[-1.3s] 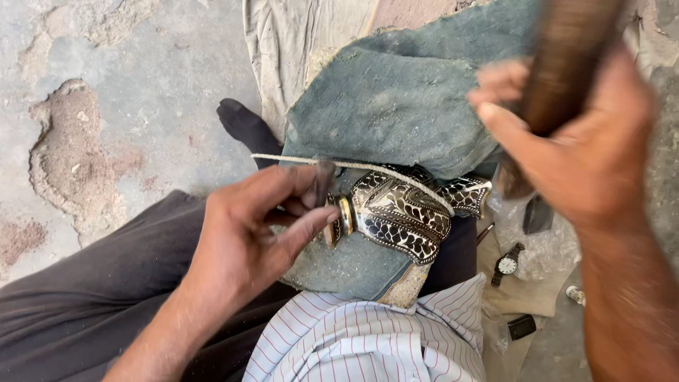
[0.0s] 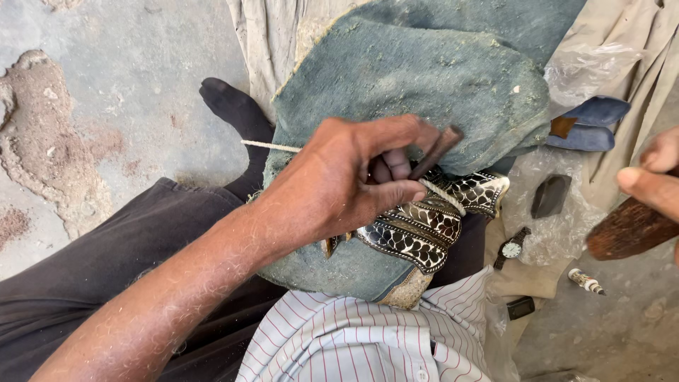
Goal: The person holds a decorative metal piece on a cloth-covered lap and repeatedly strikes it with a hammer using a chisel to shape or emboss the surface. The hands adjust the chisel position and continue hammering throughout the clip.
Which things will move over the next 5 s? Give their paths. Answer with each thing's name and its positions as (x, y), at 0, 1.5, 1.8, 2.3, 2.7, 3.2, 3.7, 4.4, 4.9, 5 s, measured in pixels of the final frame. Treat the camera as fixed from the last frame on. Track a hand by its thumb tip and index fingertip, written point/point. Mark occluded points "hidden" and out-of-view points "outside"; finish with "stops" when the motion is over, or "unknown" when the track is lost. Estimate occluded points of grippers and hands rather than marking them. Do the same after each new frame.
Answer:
small metal chisel: (435, 154) (416, 163) (415, 163) (414, 168) (416, 176) (419, 174) (423, 177) (423, 177) (420, 186) (427, 171)
wooden mallet stick: (640, 228) (625, 218) (624, 157) (634, 131) (550, 166) (586, 143) (557, 161) (618, 145) (668, 157) (648, 233)
left hand: (428, 195)/(435, 152) (403, 205)/(427, 150) (407, 197)/(424, 145) (406, 202)/(426, 147) (406, 211)/(432, 157) (411, 207)/(437, 154) (407, 212)/(428, 158) (413, 211)/(438, 160) (407, 214)/(434, 173) (410, 208)/(428, 167)
right hand: (617, 182)/(640, 189) (585, 233)/(629, 196) (543, 214)/(568, 193) (558, 207)/(563, 166) (579, 221)/(583, 196) (581, 223)/(585, 196) (576, 223)/(570, 187) (577, 218)/(591, 198) (590, 223)/(610, 198) (608, 225)/(648, 195)

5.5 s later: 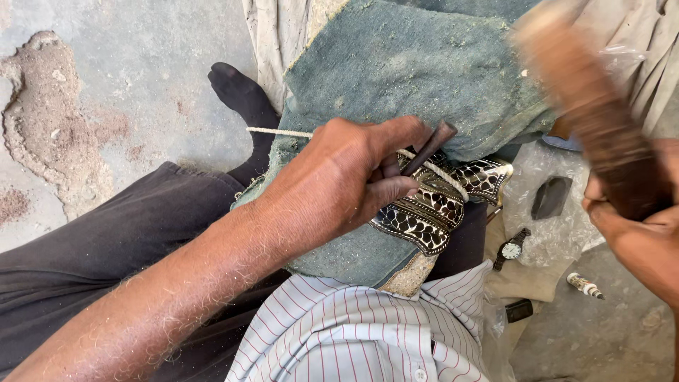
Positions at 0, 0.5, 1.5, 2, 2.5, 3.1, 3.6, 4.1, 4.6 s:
small metal chisel: (428, 150) (434, 162) (434, 165) (436, 162) (438, 165) (441, 166) (443, 175) (431, 181) (444, 200)
wooden mallet stick: (594, 117) (641, 158) (557, 162) (620, 140) (642, 212) (564, 184) (594, 176) (594, 270) (661, 288)
left hand: (423, 191)/(441, 133) (421, 202)/(436, 146) (423, 200)/(450, 147) (420, 195)/(444, 143) (423, 198)/(444, 143) (422, 199)/(445, 154) (423, 208)/(467, 158) (415, 219)/(442, 174) (418, 226)/(461, 189)
right hand: (598, 206)/(604, 164) (585, 212)/(591, 186) (574, 223)/(569, 193) (583, 221)/(588, 195) (582, 217)/(604, 186) (582, 231)/(590, 210) (583, 225)/(588, 203) (515, 257)/(552, 244) (567, 289)/(594, 268)

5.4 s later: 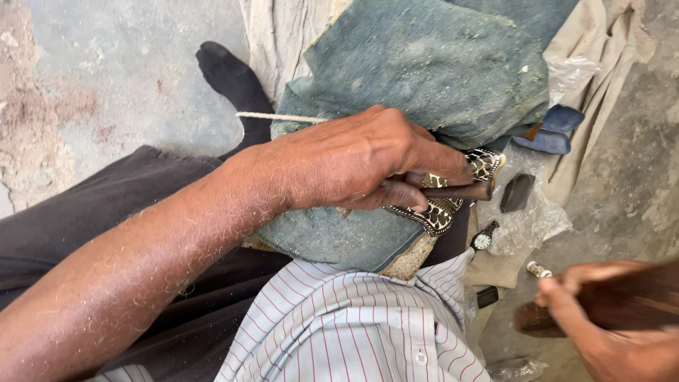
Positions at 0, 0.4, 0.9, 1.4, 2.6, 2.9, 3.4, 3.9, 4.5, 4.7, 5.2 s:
small metal chisel: (455, 192) (455, 186) (452, 194) (428, 154) (441, 173) (438, 176) (438, 140) (443, 155) (439, 160) stops
wooden mallet stick: (615, 305) (619, 312) (592, 253) (606, 262) (632, 235) (545, 198) (613, 132) (591, 143) (499, 148) (583, 158) (485, 134)
left hand: (428, 215)/(480, 181) (423, 210)/(463, 174) (427, 216)/(476, 184) (411, 187)/(435, 144) (417, 197)/(453, 157) (423, 205)/(467, 174) (427, 175)/(430, 136) (425, 188)/(455, 136) (421, 187)/(453, 139) (420, 187)/(451, 137) (428, 194)/(467, 146)
right hand: (539, 285)/(573, 263) (583, 303)/(598, 278) (533, 293)/(549, 290) (554, 262)/(599, 229) (576, 237)/(593, 210) (568, 243)/(583, 216) (553, 200)/(570, 181) (531, 200)/(546, 169) (519, 207)/(528, 175) (521, 188)/(553, 148) (509, 193)/(511, 163)

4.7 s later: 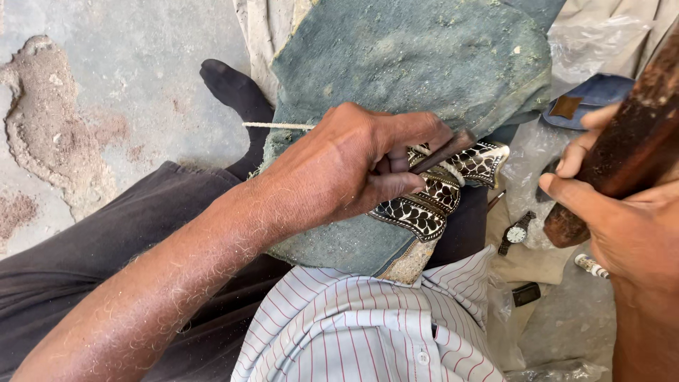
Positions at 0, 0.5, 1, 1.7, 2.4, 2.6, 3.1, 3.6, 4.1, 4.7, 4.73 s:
small metal chisel: (440, 155) (440, 159) (440, 155) (442, 160) (454, 179) (460, 190) (464, 194) stops
wooden mallet stick: (628, 138) (502, 119) (586, 123) (583, 150) (622, 237) (628, 250) (645, 242) (648, 265) (562, 237) stops
left hand: (421, 186)/(451, 129) (427, 194)/(463, 141) (427, 188)/(455, 137) (427, 195)/(464, 144) (439, 216)/(465, 167) (440, 219)/(481, 170) (435, 225)/(479, 179) (430, 223)/(478, 185) (433, 222)/(472, 187) (441, 223)/(485, 185) (441, 222)/(484, 185)
right hand: (552, 176)/(589, 128) (535, 184)/(535, 150) (557, 208)/(564, 179) (585, 220)/(594, 193) (609, 213)/(660, 186) (593, 238)/(628, 211) (553, 273)/(577, 267) (558, 272)/(579, 254) (557, 284)/(579, 268) (548, 291)/(570, 274) (548, 291)/(570, 273)

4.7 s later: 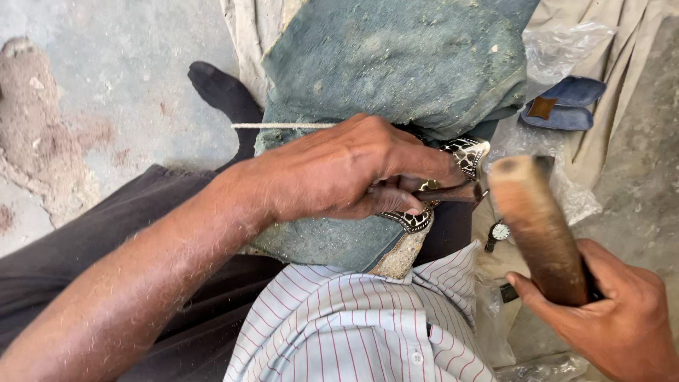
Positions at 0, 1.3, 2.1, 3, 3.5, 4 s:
small metal chisel: (447, 194) (442, 180) (432, 166) (399, 160) (438, 183) (436, 183)
wooden mallet stick: (541, 231) (579, 215) (553, 225) (582, 235) (606, 243) (614, 213)
left hand: (428, 217)/(467, 181) (429, 213)/(471, 167) (405, 203)/(445, 162) (395, 196)/(411, 153) (417, 215)/(460, 171) (413, 214)/(447, 167)
right hand: (532, 285)/(552, 267) (520, 282)/(539, 253) (524, 261)/(540, 241) (526, 262)/(560, 221) (548, 245)/(567, 230) (556, 237)/(561, 233)

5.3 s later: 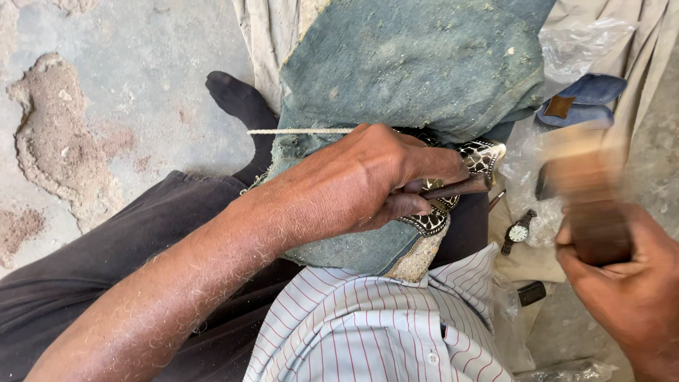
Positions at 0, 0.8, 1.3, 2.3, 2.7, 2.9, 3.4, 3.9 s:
wooden mallet stick: (589, 199) (566, 203) (566, 202) (567, 209) (609, 202) (574, 206) (652, 215) (570, 201)
left hand: (432, 214)/(472, 171) (431, 212)/(473, 170) (430, 211)/(477, 167) (430, 218)/(476, 173) (430, 218)/(476, 177) (428, 220)/(475, 179) (418, 218)/(460, 182) (424, 218)/(470, 182)

